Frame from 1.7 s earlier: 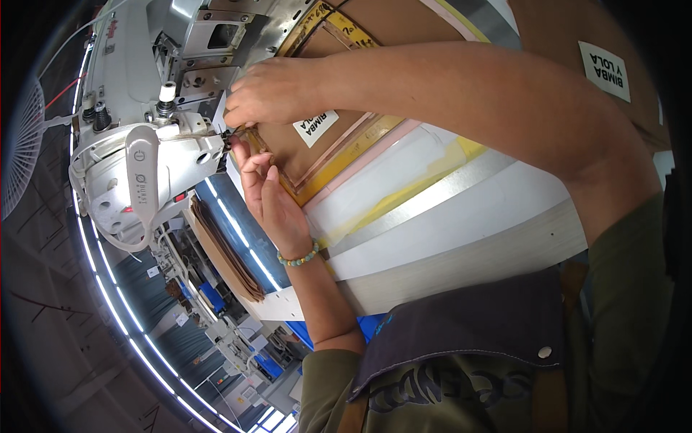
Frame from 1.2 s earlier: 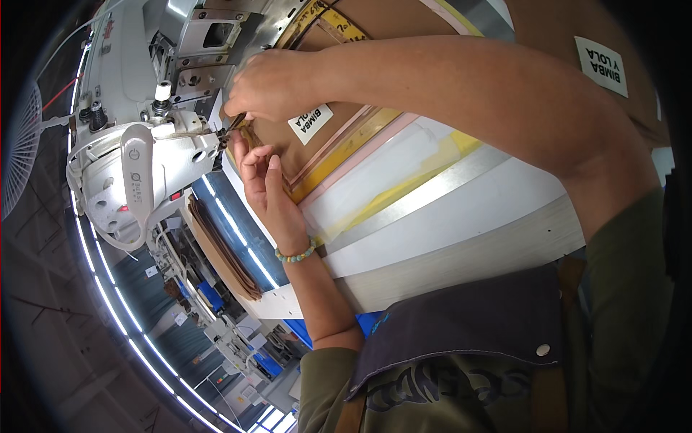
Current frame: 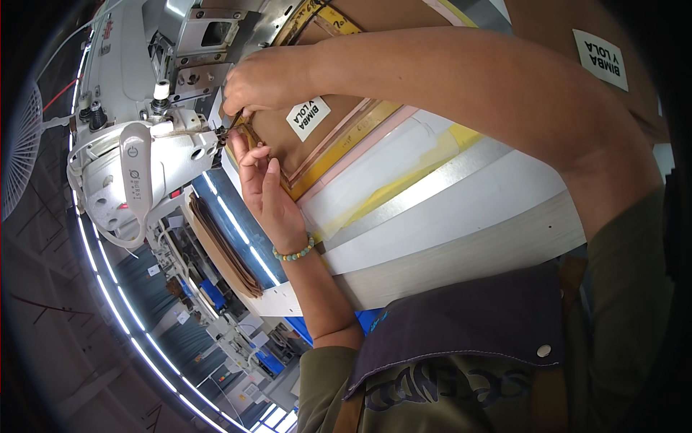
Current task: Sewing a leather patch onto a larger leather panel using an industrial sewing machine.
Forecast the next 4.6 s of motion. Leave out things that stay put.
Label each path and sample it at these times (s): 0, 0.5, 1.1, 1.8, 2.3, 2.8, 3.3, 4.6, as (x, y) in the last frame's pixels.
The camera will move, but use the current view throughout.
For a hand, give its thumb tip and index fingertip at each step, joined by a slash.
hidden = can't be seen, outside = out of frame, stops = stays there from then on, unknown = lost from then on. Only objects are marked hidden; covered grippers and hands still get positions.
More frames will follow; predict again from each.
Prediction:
small black thread snips: (236, 118) (227, 99) (231, 127) (216, 94) (307, 98) (299, 116) (264, 111) hidden
left hand: (269, 163)/(268, 145) (277, 157)/(274, 140) (273, 149)/(269, 138) (267, 147)/(260, 134) (277, 144)/(264, 134) (312, 147)/(303, 142) (275, 158)/(275, 157) (273, 144)/(277, 144)
right hand: (248, 113)/(246, 110) (252, 92)/(241, 90) (246, 116)/(240, 116) (252, 96)/(258, 95) (358, 97)/(367, 92) (363, 116)/(374, 109) (302, 97)/(286, 74) outside

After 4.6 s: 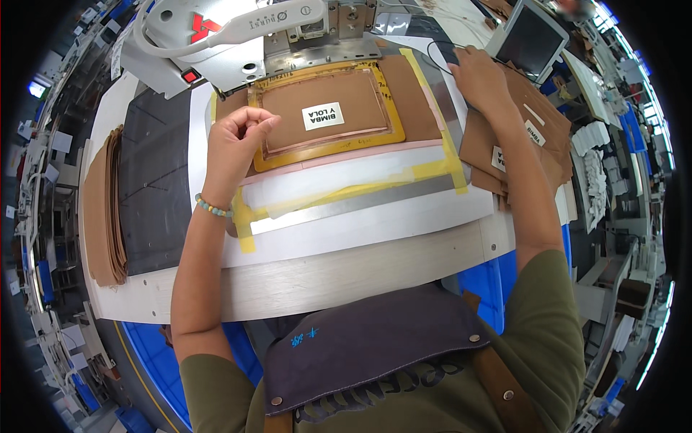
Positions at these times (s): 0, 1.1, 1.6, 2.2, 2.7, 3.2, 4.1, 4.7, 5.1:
left hand: (275, 120)/(273, 124) (264, 119)/(263, 120) (260, 119)/(260, 121) (262, 119)/(262, 120) (269, 120)/(269, 120) (273, 119)/(272, 118) (270, 120)/(270, 121) (258, 122)/(258, 125) (250, 124)/(252, 127)
right hand: (447, 63)/(454, 59) (281, 78)/(277, 76) (264, 89)/(269, 86) (456, 296)/(448, 277) (309, 103)/(307, 94) (282, 112)/(279, 87) (371, 62)/(364, 58) (564, 87)/(564, 107) (527, 74)/(539, 94)

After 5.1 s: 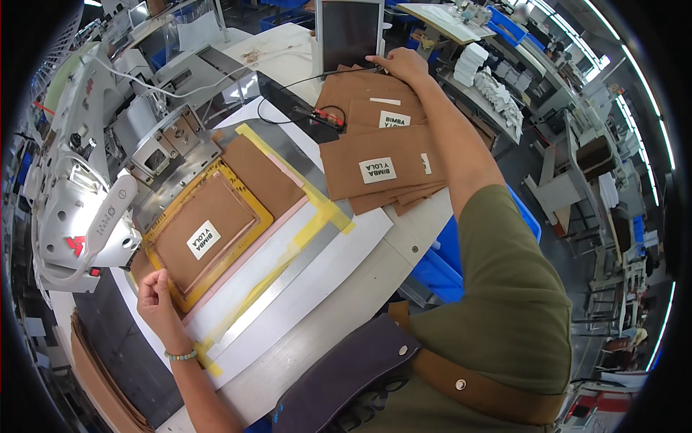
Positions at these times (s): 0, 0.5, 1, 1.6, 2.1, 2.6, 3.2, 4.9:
left hand: (161, 273)/(164, 273) (161, 273)/(165, 275) (158, 272)/(162, 273) (163, 263)/(164, 264) (167, 262)/(168, 263) (169, 262)/(170, 263) (161, 248)/(163, 253) (147, 253)/(146, 249)
right hand: (367, 60)/(391, 69) (367, 61)/(398, 71) (368, 65)/(394, 68) (185, 217)/(188, 210) (159, 235)/(162, 219) (161, 240)/(168, 233) (172, 235)/(186, 228) (492, 215)/(489, 215)

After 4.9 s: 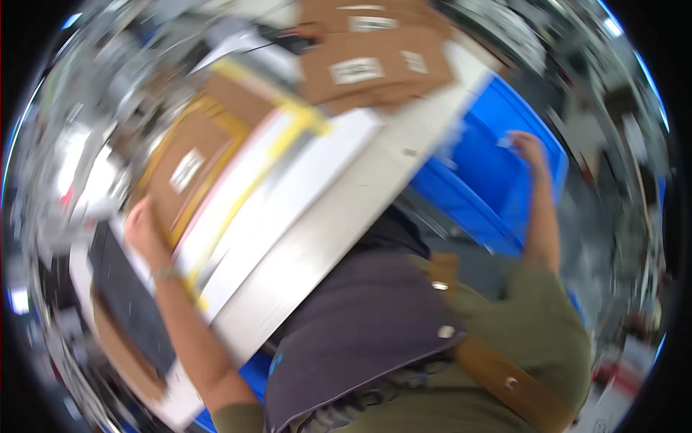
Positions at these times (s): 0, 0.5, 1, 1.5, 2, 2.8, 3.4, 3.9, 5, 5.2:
white paper strip: (505, 142) (179, 179) (153, 191) (152, 191) (301, 39) (293, 26) stops
left hand: (145, 203)/(146, 200) (152, 193)/(154, 195) (149, 196)/(151, 197) (151, 195)/(154, 197) (152, 183)/(154, 186) (151, 187)/(154, 192) stops
right hand: (511, 136)/(508, 137) (171, 154)/(167, 146) (144, 184)/(140, 175) (155, 170)/(148, 166) (273, 10)/(262, 8) (168, 151)/(168, 147) (172, 147)/(173, 144) (168, 149)/(170, 145) (149, 183)/(150, 181) (150, 185)/(151, 182)

